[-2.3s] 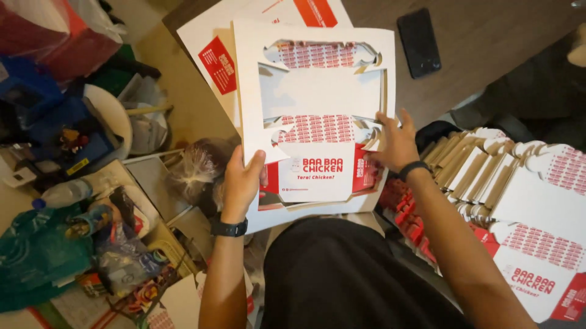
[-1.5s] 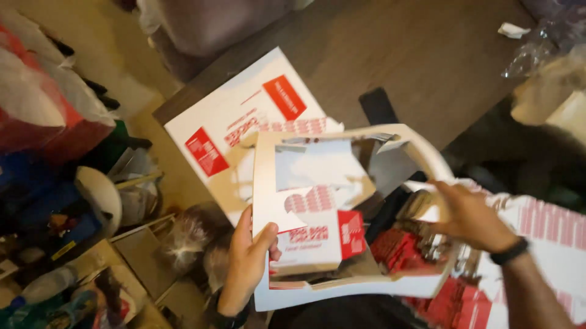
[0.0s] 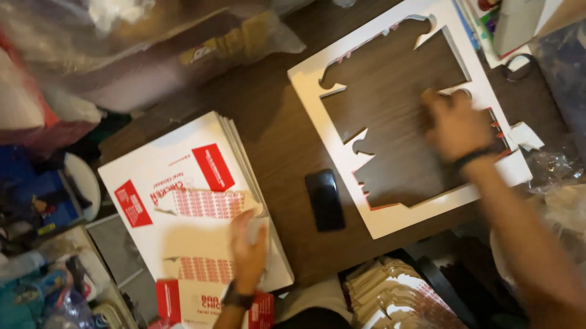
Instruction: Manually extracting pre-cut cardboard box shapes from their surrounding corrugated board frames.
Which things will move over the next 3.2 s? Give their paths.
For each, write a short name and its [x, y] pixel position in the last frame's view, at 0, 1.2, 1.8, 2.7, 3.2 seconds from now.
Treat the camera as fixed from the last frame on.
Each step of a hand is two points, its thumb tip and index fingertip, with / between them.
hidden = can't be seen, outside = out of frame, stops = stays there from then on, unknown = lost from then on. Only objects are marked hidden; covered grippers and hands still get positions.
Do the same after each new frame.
white cut-out cardboard border frames: [407, 119] outside stops
bunch of flat red and white box blanks: [209, 262] [216, 268] outside outside hidden
bunch of printed pre-cut cardboard sheets: [188, 187] [188, 187] [188, 187] [214, 203] [218, 202]
left hand: [262, 224]/[253, 211] [160, 298]/[157, 291] outside [193, 309]/[188, 295] [192, 301]/[192, 295]
right hand: [433, 136]/[426, 93] [265, 308]/[271, 306] outside [296, 264]/[311, 248] [304, 258]/[321, 244]

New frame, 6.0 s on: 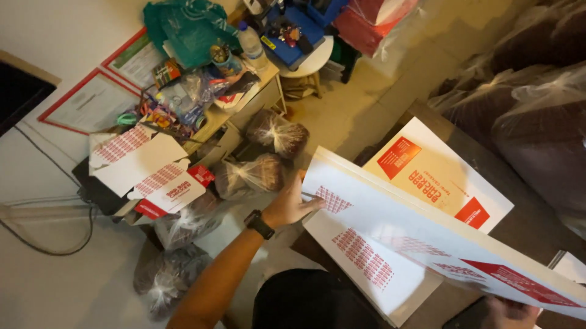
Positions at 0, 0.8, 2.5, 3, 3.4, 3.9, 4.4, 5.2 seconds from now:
bunch of printed pre-cut cardboard sheets: [430, 242] [431, 262] [424, 247] [430, 249] [431, 260] [423, 244] [393, 236] [396, 233]
left hand: [326, 202]/[317, 177] [328, 198]/[302, 181] [322, 199]/[301, 199] [326, 195]/[314, 154] [320, 187]/[310, 179] [324, 206]/[317, 191] [325, 210]/[310, 201] [326, 218]/[308, 205]
right hand: [486, 289]/[527, 285] [474, 302]/[521, 308] unknown

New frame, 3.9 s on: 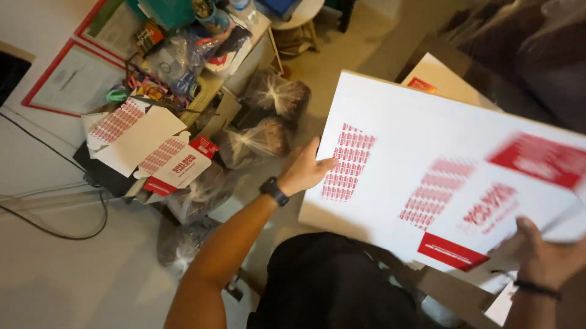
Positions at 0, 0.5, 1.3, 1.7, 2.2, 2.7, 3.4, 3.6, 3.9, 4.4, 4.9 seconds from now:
bunch of printed pre-cut cardboard sheets: [444, 187] [409, 184] [413, 181] [413, 177] [415, 178] [397, 192] [390, 183] [391, 183] [394, 190] [394, 188] [392, 185]
left hand: [337, 159]/[328, 145] [337, 166]/[320, 159] [339, 174]/[319, 162] [335, 170]/[322, 160] [342, 168]/[326, 159] [309, 214]/[290, 211] [321, 229]/[372, 239] [322, 230]/[372, 238] [326, 228]/[373, 240] [325, 227]/[371, 238] [361, 242]/[404, 205]
right hand: [520, 217]/[547, 211] [347, 181]/[350, 192] [328, 181]/[338, 189] [332, 174]/[338, 184] [333, 171]/[339, 182] [344, 285]/[336, 286] [309, 250]/[308, 231] [304, 247]/[302, 229] [314, 253]/[308, 245] [324, 238]/[314, 242] [344, 239]/[345, 245]

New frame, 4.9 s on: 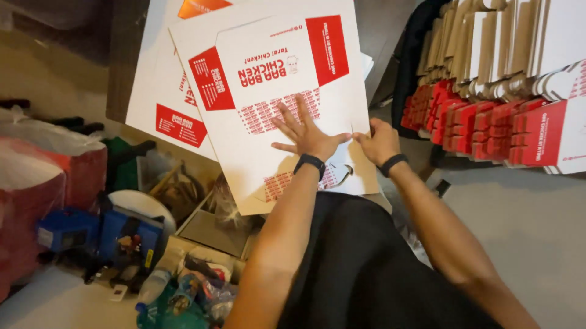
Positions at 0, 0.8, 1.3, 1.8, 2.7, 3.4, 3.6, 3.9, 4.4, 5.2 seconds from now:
bunch of printed pre-cut cardboard sheets: [277, 108] [292, 103] [292, 112] [297, 107] [290, 102] [288, 109] [292, 110] [299, 106] [277, 128] [288, 114]
left hand: [350, 139]/[295, 97] [246, 176]/[221, 174] [250, 166]/[246, 176] [249, 166]/[246, 177] [292, 187]/[283, 189] [267, 203]/[276, 204] [261, 196]/[274, 198] [283, 200]/[276, 206] [236, 210]/[258, 207] [306, 186]/[308, 181]
right hand: [354, 137]/[361, 131] [371, 151]/[385, 145] [251, 184]/[270, 192] [259, 176]/[268, 176] [277, 206]/[291, 186] [259, 214]/[276, 201] [260, 215]/[275, 203] [295, 171]/[290, 164] [329, 230]/[318, 195] [335, 197]/[314, 179]

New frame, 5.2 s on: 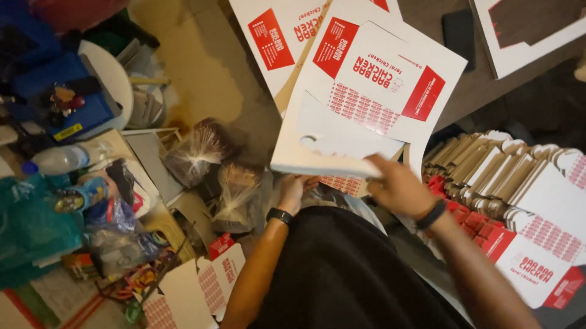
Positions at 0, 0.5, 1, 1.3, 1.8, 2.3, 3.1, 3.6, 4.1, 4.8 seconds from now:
bunch of printed pre-cut cardboard sheets: [366, 105] [450, 119] [391, 98] [357, 102] [353, 100] [353, 101] [353, 95] [349, 101] stops
left hand: [310, 174]/[313, 172] [319, 199]/[310, 173] [311, 171]/[305, 167] [305, 160]/[291, 164] [315, 174]/[302, 182] [311, 178]/[305, 184] [291, 160]/[277, 172] [282, 158]/[269, 166] [282, 158]/[262, 158] [289, 163]/[273, 164]
right hand: [367, 186]/[358, 162] [527, 116]/[530, 104] outside [360, 92]/[358, 86] [335, 173]/[321, 130] [334, 171]/[314, 125] [291, 167]/[298, 160] [286, 159]/[298, 154] [281, 160]/[297, 158] [295, 164]/[302, 164]

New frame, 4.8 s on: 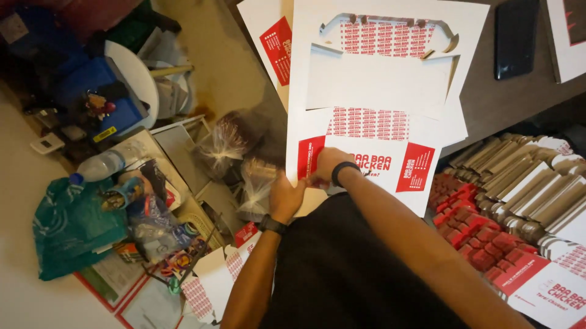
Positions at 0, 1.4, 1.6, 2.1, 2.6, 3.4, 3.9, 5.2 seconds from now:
left hand: [306, 179]/[291, 177] [306, 146]/[290, 138] [309, 148]/[293, 145] [308, 155]/[289, 153] [297, 168]/[284, 169] [299, 175]/[279, 173] [303, 171]/[289, 173] [374, 177]/[377, 145]
right hand: [312, 181]/[319, 180] [299, 160]/[312, 160] [303, 162]/[312, 165] [304, 178]/[316, 173] [306, 183]/[315, 178] [306, 181]/[317, 179] [304, 180]/[319, 178] [434, 195]/[429, 200]

